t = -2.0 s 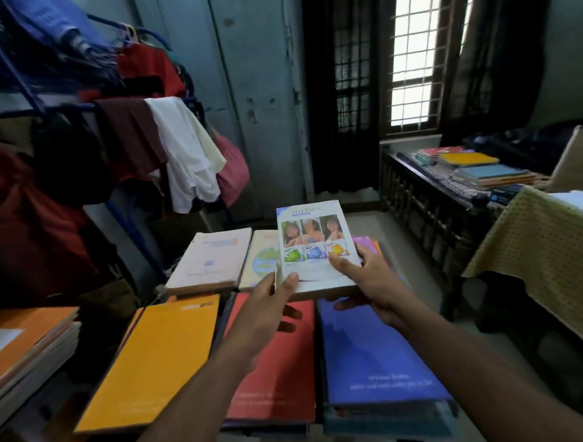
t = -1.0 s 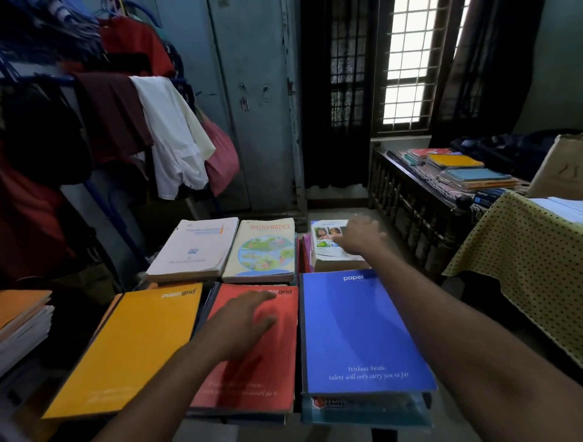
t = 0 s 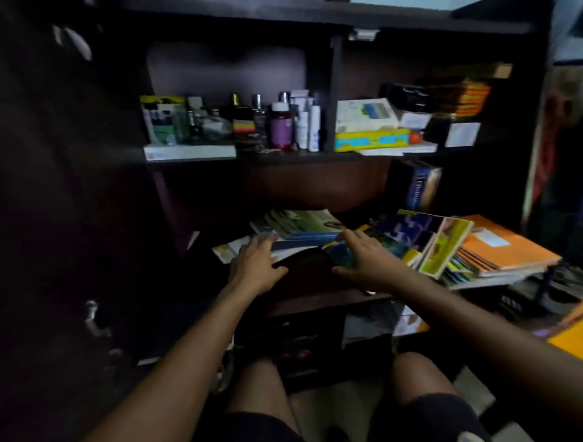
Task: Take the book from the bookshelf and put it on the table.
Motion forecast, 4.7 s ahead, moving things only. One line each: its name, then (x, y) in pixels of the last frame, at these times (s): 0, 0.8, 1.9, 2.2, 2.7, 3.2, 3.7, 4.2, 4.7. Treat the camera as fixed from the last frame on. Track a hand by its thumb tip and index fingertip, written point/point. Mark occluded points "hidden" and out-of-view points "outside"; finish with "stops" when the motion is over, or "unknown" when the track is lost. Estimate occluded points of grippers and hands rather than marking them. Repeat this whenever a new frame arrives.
blue book with advertisement cover: (296, 224) (303, 214) (287, 204) (256, 223) (276, 267) (487, 351) outside outside outside
blue book with advertisement cover: (312, 221) (315, 212) (296, 201) (270, 219) (286, 254) (503, 333) outside outside outside
worn white book with torn cover: (228, 252) (228, 231) (232, 204) (188, 235) (175, 281) (182, 291) stops
black flower-cover dictionary bundled with thin books: (251, 248) (257, 241) (258, 216) (225, 244) (213, 283) stops
navy diary with two round stickers: (301, 241) (277, 230) (287, 223) (262, 246) (252, 268) (252, 268) hidden hidden hidden
left hand: (287, 267)/(275, 235) (258, 262)/(252, 239) (240, 223)/(253, 207) (210, 253)/(220, 234) (237, 301)/(223, 266) (424, 291)/(418, 269) outside outside outside
right hand: (333, 270)/(337, 241) (292, 251)/(282, 213) (296, 231)/(284, 199) (274, 253)/(257, 222) (299, 287)/(288, 265) (515, 292)/(498, 281) outside outside outside

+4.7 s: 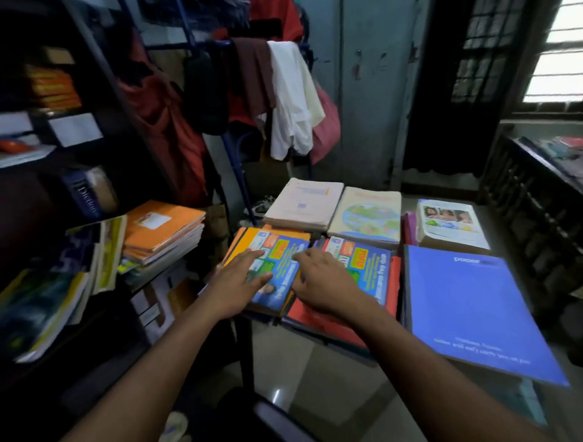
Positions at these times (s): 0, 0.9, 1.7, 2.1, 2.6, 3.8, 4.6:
blue book with advertisement cover: (271, 267) hidden hidden hidden (279, 255) hidden hidden
blue book with advertisement cover: (357, 273) hidden hidden hidden (362, 296) stops
worn white book with torn cover: outside outside outside outside (199, 272) (265, 268) (276, 267)
black flower-cover dictionary bundled with thin books: outside outside outside outside (255, 243) (329, 246) (334, 257)
navy diary with two round stickers: hidden outside outside (30, 400) (215, 374) (316, 324) (285, 282)
left hand: (269, 272)/(263, 249) outside outside outside (176, 301)/(141, 261) (269, 241)/(262, 240) (301, 247)/(279, 240)
right hand: (295, 280)/(295, 258) outside outside outside (223, 250)/(222, 261) (351, 233)/(337, 242) (343, 244)/(340, 241)

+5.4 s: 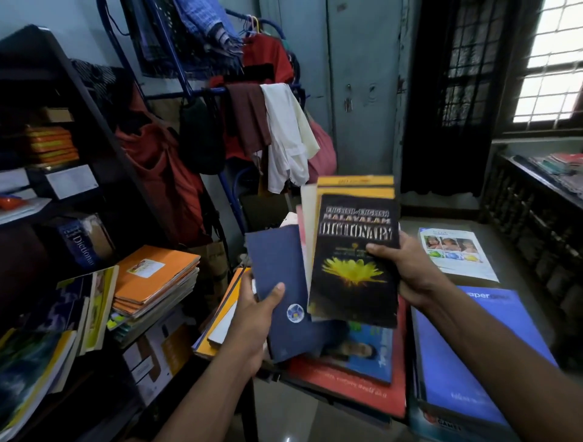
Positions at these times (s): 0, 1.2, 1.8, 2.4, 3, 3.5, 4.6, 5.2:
black flower-cover dictionary bundled with thin books: (355, 260) (371, 240) (364, 247) (367, 241) hidden hidden (362, 266) hidden
navy diary with two round stickers: (287, 292) (290, 250) (307, 225) (310, 229) hidden hidden (309, 228) (309, 228)
black leather diary: outside outside outside outside outside outside (297, 297) (372, 238)
left hand: (283, 284)/(273, 269) (281, 267)/(251, 229) (296, 219)/(289, 216) (304, 233)/(293, 220) outside unknown
right hand: (365, 251)/(365, 234) (381, 234)/(382, 233) (357, 237)/(361, 220) (325, 257)/(330, 243) outside outside (338, 304)/(324, 318) (385, 252)/(404, 273)

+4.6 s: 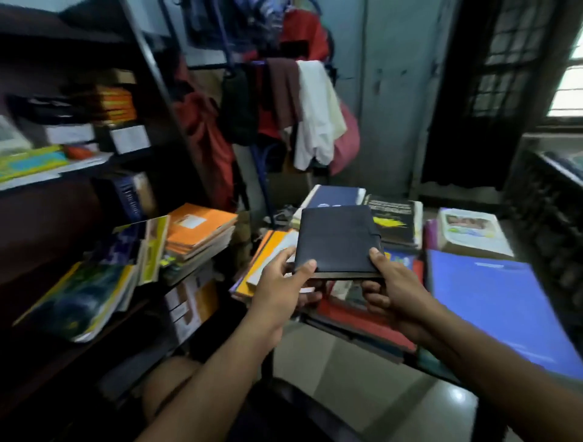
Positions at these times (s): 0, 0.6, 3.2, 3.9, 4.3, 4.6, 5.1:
black leather diary: (337, 240) (399, 207) hidden (404, 210) stops
maroon hardcover book: hidden hidden outside (359, 234) (500, 180) (488, 218) (474, 220)
left hand: (314, 262)/(307, 246) (376, 223)/(371, 213) outside (326, 253)/(333, 249) (456, 194)/(451, 181) (447, 247)/(445, 244) (305, 209)/(308, 204)
right hand: (370, 252)/(355, 264) (409, 223)/(425, 243) outside (404, 255)/(393, 264) (540, 205)/(528, 226) (522, 241)/(519, 264) (317, 213)/(323, 203)

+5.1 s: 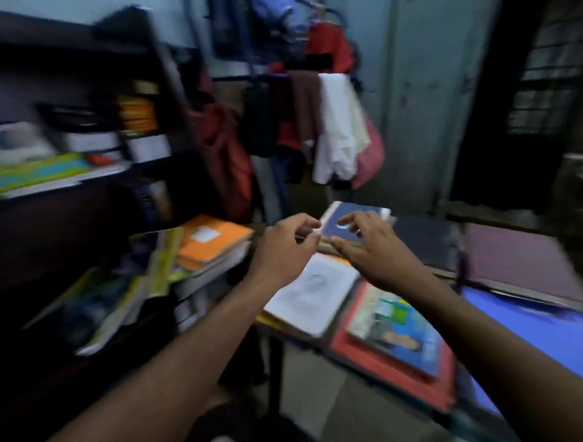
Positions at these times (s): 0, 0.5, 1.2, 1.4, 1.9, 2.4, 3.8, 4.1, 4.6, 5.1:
pair of thick blue dictionaries: (150, 202) (150, 202) (152, 210) (156, 212) (86, 240) outside outside stops
green waterfall notebook with yellow edge: (82, 310) (82, 310) (82, 310) (82, 310) (82, 310) (82, 310) (76, 300) (73, 298) (95, 290) (44, 306)
bunch of notebooks with purple jellyfish cover: (132, 264) (132, 264) (132, 264) (132, 264) (132, 264) (132, 264) (136, 266) (126, 266) (143, 270) (124, 286)
left hand: (318, 234)/(321, 229) (104, 269)/(98, 255) (96, 266)/(96, 254) (98, 265)/(93, 252) outside outside (117, 326)/(85, 300) (111, 339)/(90, 303) (86, 337)/(95, 311) (55, 336)/(56, 312)
right hand: (331, 241)/(338, 229) (131, 256)/(155, 238) (131, 207)/(149, 179) (137, 205)/(144, 177) (62, 257)/(34, 238) outside (113, 290)/(158, 263) (94, 290)/(142, 255) (106, 303)/(149, 271) (138, 288)/(149, 283)

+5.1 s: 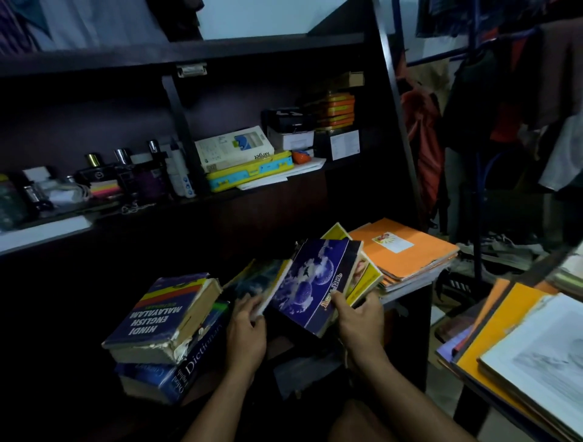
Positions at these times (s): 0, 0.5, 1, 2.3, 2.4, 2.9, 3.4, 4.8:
green waterfall notebook with yellow edge: (257, 284) (258, 297) stops
bunch of notebooks with purple jellyfish cover: (314, 283) (296, 253) (295, 281) (535, 341) (556, 332) (570, 354) (549, 356) (549, 356)
bunch of orange notebooks with white label: (399, 247) (399, 247) (399, 247) (399, 247) (399, 247) (399, 247) (387, 247) outside
left hand: (262, 314)/(264, 292) (299, 273)/(290, 263) (299, 299)/(263, 269) (549, 346)/(536, 299) (575, 329)/(551, 290) (510, 303)/(501, 288) (387, 295)/(358, 261) outside
right hand: (333, 291)/(342, 288) (322, 287)/(331, 270) (316, 308)/(342, 258) outside outside outside (404, 241)/(435, 227) outside

